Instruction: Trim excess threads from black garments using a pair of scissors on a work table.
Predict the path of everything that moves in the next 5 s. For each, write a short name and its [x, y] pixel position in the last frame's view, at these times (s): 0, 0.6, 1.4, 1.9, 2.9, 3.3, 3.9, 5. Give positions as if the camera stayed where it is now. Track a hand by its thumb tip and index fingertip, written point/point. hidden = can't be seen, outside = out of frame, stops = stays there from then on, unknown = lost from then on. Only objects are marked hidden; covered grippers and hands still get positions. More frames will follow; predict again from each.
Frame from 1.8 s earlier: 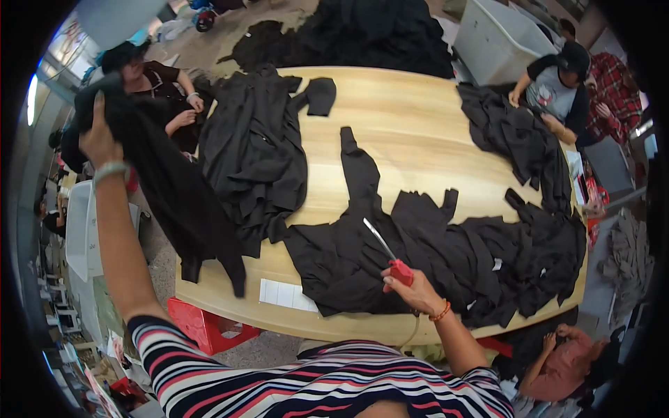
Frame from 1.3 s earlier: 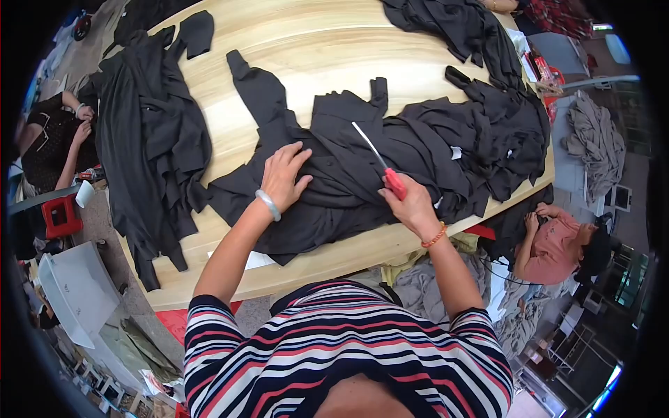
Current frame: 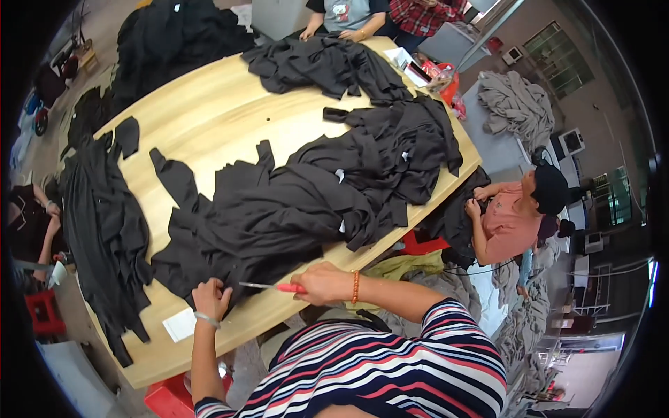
red-handled trimming blade: [278, 286] [272, 307] [287, 258] [262, 255] [262, 252] hidden hidden [224, 241]
black garment: [267, 235] [262, 242] [264, 232] [254, 223] [249, 238] [276, 250] [285, 292] [66, 275]
left hand: [232, 290]/[222, 286] [217, 276]/[217, 276] [240, 249]/[239, 251] [204, 235]/[206, 233] [187, 276]/[184, 272] [321, 304]/[327, 294] [267, 317]/[249, 292] unknown
right hand: [297, 299]/[299, 288] [294, 315]/[297, 305] [304, 270]/[308, 259] [280, 269]/[285, 257] [283, 267]/[286, 254] [303, 289]/[287, 277] [316, 332]/[293, 325] [231, 259]/[238, 250]

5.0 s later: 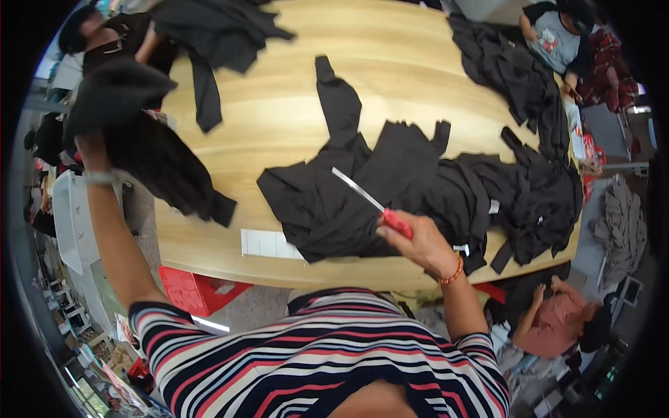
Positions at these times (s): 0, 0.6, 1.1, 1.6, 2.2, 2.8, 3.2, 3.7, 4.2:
red-handled trimming blade: [378, 207] [367, 193] [458, 199] [396, 217] [406, 210] [363, 254] [370, 248] [375, 263] [379, 259]
black garment: [146, 146] [218, 113] stops
black garment: [371, 199] [359, 204] [387, 203] [393, 197] [379, 203] [389, 190] [389, 186] [385, 194] [391, 190]
left hand: [94, 117]/[88, 107] [318, 212]/[304, 220] [316, 172]/[320, 175] [342, 177]/[342, 182] [340, 202]/[336, 185] [329, 196]/[327, 200] [327, 219]/[321, 208] [322, 221]/[317, 220] [329, 215]/[331, 211]
right hand: [380, 232]/[384, 222] [376, 218]/[379, 199] [454, 223]/[461, 219] [401, 237]/[412, 230] [408, 230]/[420, 226] [379, 272]/[388, 264] [382, 270]/[391, 261] [387, 282]/[396, 274] [391, 283]/[398, 274]

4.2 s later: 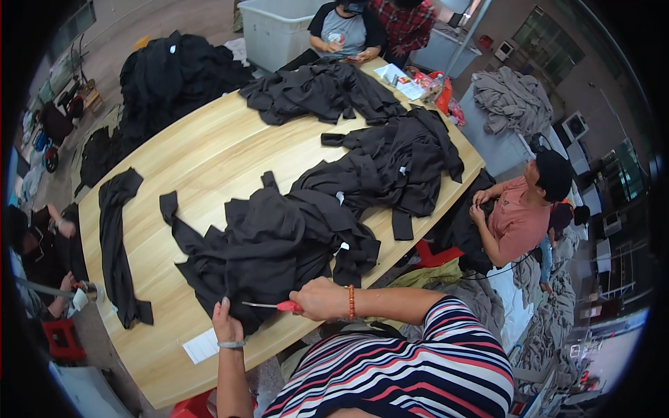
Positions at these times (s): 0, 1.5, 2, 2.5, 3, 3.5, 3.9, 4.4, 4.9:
red-handled trimming blade: [275, 305] [264, 282] [233, 320] [245, 263] [274, 256] [266, 251] [261, 265] [245, 296] [269, 276]
black garment: [261, 251] [260, 271] [151, 340] [136, 319] [122, 296] stops
left hand: [227, 298]/[227, 294] [191, 298]/[189, 300] unknown
right hand: [299, 317]/[303, 307] [281, 290]/[280, 279] [255, 319]/[253, 310] [261, 277]/[261, 267] [286, 270]/[292, 260] [278, 265]/[288, 256] [275, 277]/[284, 269] [261, 304]/[268, 297] [281, 290]/[282, 279]

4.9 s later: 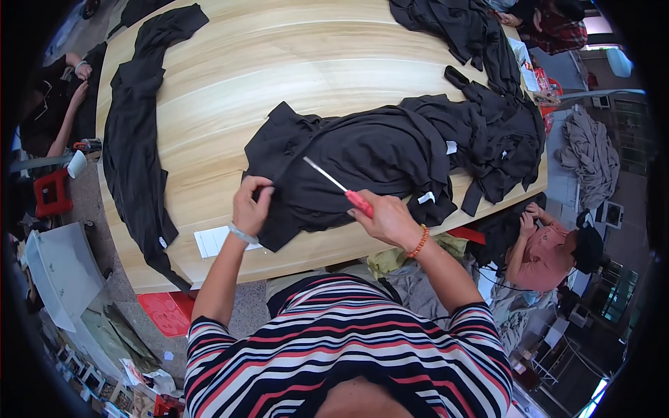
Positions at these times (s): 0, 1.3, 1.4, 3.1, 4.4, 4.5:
red-handled trimming blade: [344, 190] [358, 201] [354, 203] [391, 209] [254, 225] [243, 222]
black garment: [350, 167] [379, 162] [378, 161] [353, 165] [74, 281] [84, 235]
left hand: [268, 188]/[269, 184] [341, 167]/[336, 173] [341, 168]/[337, 175] [277, 161]/[265, 148] unknown
right hand: [352, 213]/[356, 200] [376, 224]/[383, 214] [373, 225]/[381, 215] [399, 229]/[404, 221] [276, 233]/[258, 209] [268, 233]/[249, 208]

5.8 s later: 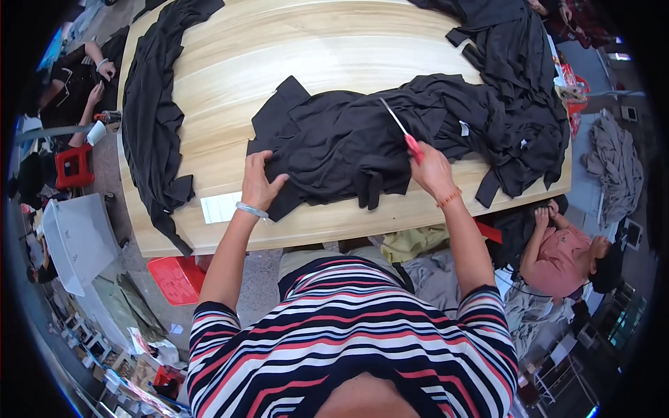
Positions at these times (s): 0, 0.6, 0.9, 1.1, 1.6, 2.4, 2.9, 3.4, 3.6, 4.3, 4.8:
red-handled trimming blade: [405, 134] [400, 160] [373, 211] [382, 197] [381, 210] [361, 175] [328, 160] [328, 164] [362, 171] [374, 213] [375, 203]
black garment: [340, 146] [366, 152] [370, 144] [377, 142] [376, 149] [377, 142] [364, 136] [360, 134] [355, 141] [361, 146] [355, 138]
left hand: [280, 171]/[272, 159] [324, 188]/[318, 176] [336, 165]/[332, 156] [343, 173]/[337, 162] [348, 176]/[345, 152] [299, 144]/[291, 144] [300, 148]/[306, 150] [303, 146]/[313, 137] [301, 146]/[309, 137] [305, 220]/[304, 207] [314, 207]/[307, 189]
right hand: [416, 158]/[417, 153] [405, 187]/[412, 173] [391, 230]/[398, 218] [395, 222]/[403, 211] [398, 226]/[406, 216] [378, 198]/[386, 187] [350, 182]/[358, 172] [349, 184]/[357, 173] [379, 196]/[387, 185] [389, 229]/[392, 218] [388, 224]/[389, 210]

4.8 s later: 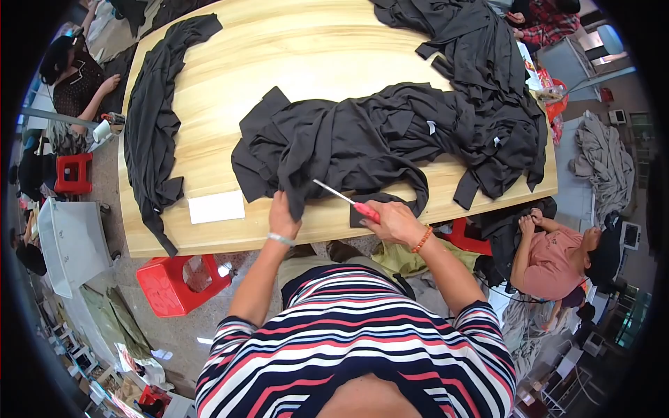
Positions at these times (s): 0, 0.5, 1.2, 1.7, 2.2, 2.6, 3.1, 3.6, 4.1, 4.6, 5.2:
red-handled trimming blade: [351, 202] [370, 166] [345, 142] [335, 201] [332, 196] [337, 190] [333, 195] [347, 179] [336, 166] [348, 188] [372, 198]
black garment: [334, 146] [182, 200] [135, 125] [158, 114] stops
black garment: hidden hidden [321, 137] [346, 145] [343, 142] [347, 139] [349, 140] [351, 144] [345, 140] [345, 150] [347, 148]
right hand: [363, 221]/[365, 209] [371, 180]/[371, 167] [349, 160]/[356, 154] [348, 215]/[352, 206] [344, 213]/[345, 200] [351, 206]/[353, 196] [351, 208]/[356, 201] [359, 197]/[367, 189] [347, 183]/[356, 179] [358, 208]/[364, 203] [380, 218]/[384, 211]

